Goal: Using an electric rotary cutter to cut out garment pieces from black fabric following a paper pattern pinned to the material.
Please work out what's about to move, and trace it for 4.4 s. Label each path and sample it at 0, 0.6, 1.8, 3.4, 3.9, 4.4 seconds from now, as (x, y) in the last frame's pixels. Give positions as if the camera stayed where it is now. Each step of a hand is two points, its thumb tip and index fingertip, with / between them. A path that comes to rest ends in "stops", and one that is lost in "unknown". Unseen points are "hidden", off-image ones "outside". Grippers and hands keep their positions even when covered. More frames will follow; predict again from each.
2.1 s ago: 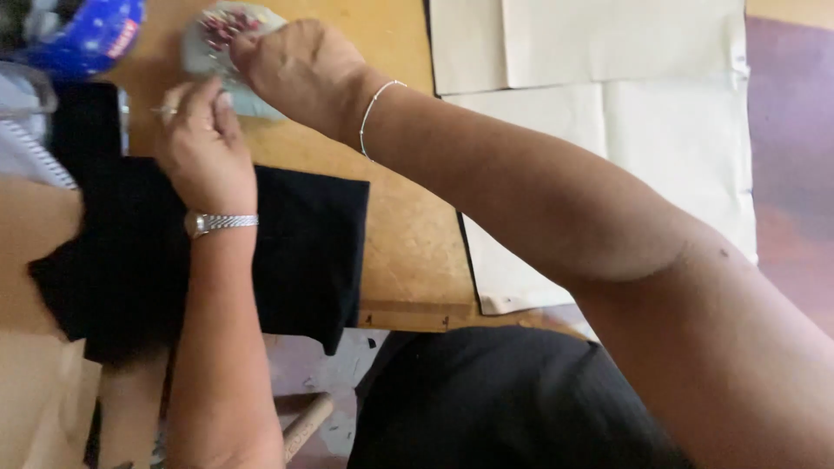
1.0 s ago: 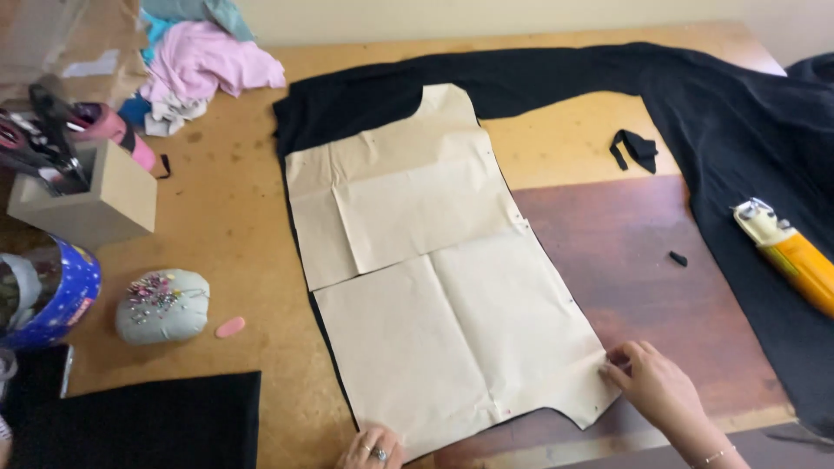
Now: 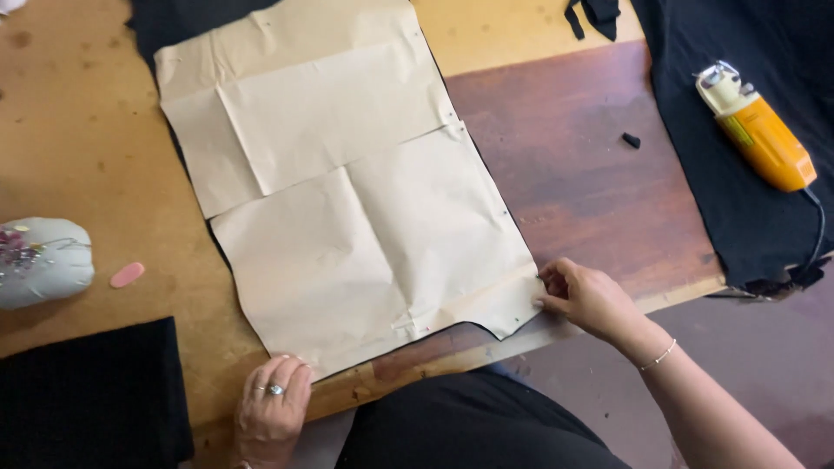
beige paper pattern pinned to fabric: (347, 169) (327, 130) stops
left hand: (311, 371)/(306, 369) (324, 380)/(297, 351) (319, 377)/(293, 357) unknown
right hand: (538, 303)/(545, 282) (634, 262)/(651, 247) (628, 266)/(647, 236) unknown

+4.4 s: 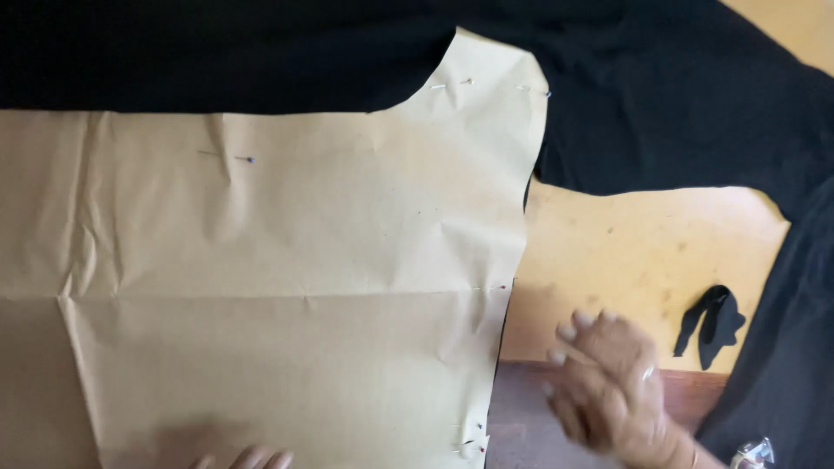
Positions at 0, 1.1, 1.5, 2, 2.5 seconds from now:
large black fabric: (639, 104) outside (592, 62) (638, 36) outside
left hand: outside/(343, 428) (528, 337)/(530, 253) (308, 15)/outside (384, 106)/outside (485, 318)/(502, 211)
right hand: (551, 392)/(559, 357) outside (731, 69)/(773, 23) (708, 97)/(727, 41) (535, 157)/(577, 36)

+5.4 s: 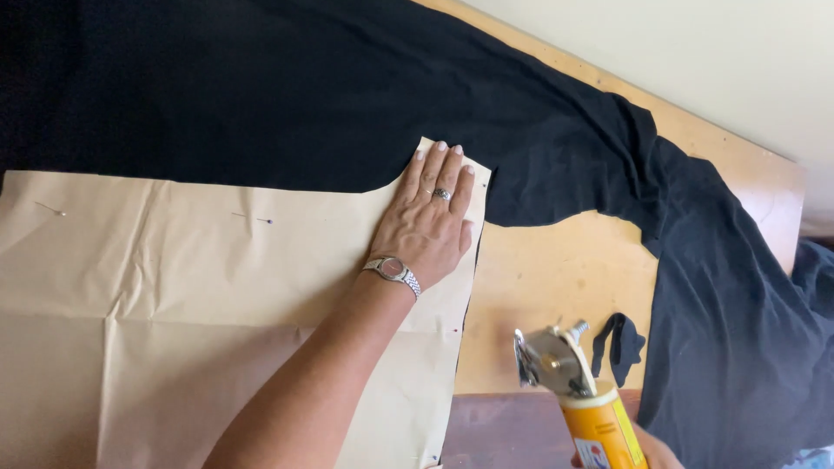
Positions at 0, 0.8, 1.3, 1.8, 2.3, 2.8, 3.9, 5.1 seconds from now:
yellow electric rotary cutter: (589, 410) (562, 366) (573, 364) (583, 362) (578, 243) (584, 267) (565, 310) (526, 325)
large black fabric: (547, 137) (547, 137) (551, 130) (535, 116) (535, 116) (535, 116) (535, 116) (461, 90)
left hand: (469, 223)/(472, 166) (451, 208)/(469, 168) (526, 224)/(527, 227) (463, 223)/(466, 181) (459, 246)/(457, 190) (470, 206)/(468, 168) (440, 200)/(464, 171) (442, 201)/(452, 174)
right hand: (612, 402)/(576, 438) (560, 400)/(551, 376) unknown

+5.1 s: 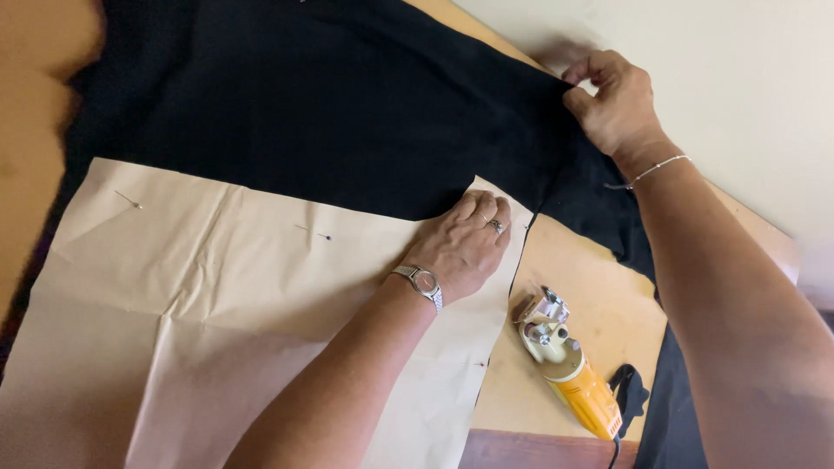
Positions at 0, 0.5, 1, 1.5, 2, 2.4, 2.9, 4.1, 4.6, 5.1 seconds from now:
yellow electric rotary cutter: (573, 371) (573, 371) (573, 371) (573, 371) (578, 363) (606, 363) (615, 338) (615, 254) (599, 230) (579, 209)
large black fabric: (521, 130) (521, 142) (523, 137) (576, 157) stops
left hand: (494, 233)/(504, 208) (496, 235)/(507, 209) (492, 236)/(506, 217) (495, 236)/(512, 214) (493, 254)/(507, 213) (494, 262)/(506, 216) (495, 260)/(502, 216) (491, 259)/(499, 218) (492, 258)/(501, 218) (489, 246)/(499, 212)
right hand: (574, 98)/(568, 88) (543, 164)/(533, 143) (572, 129)/(579, 104) (572, 393)/(610, 314) (570, 394)/(604, 353) (599, 393)/(604, 358) (603, 378)/(608, 343) (607, 292)/(619, 258) (596, 272)/(609, 237) (580, 252)/(591, 209)

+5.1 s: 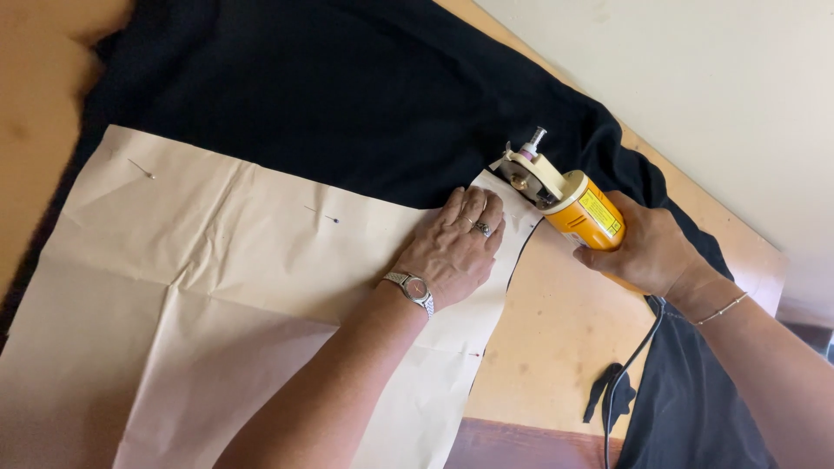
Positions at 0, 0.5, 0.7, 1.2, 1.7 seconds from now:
yellow electric rotary cutter: (579, 211) (568, 197) (571, 196) (579, 187) (599, 199)
left hand: (489, 243)/(500, 210) (477, 244)/(489, 218) (436, 290)/(460, 255) (388, 381)/(400, 318) (385, 381)/(398, 321)
right hand: (576, 254)/(589, 213) (567, 242)/(578, 200) (572, 243)/(575, 198) (602, 235)/(598, 181) (620, 250)/(619, 191)

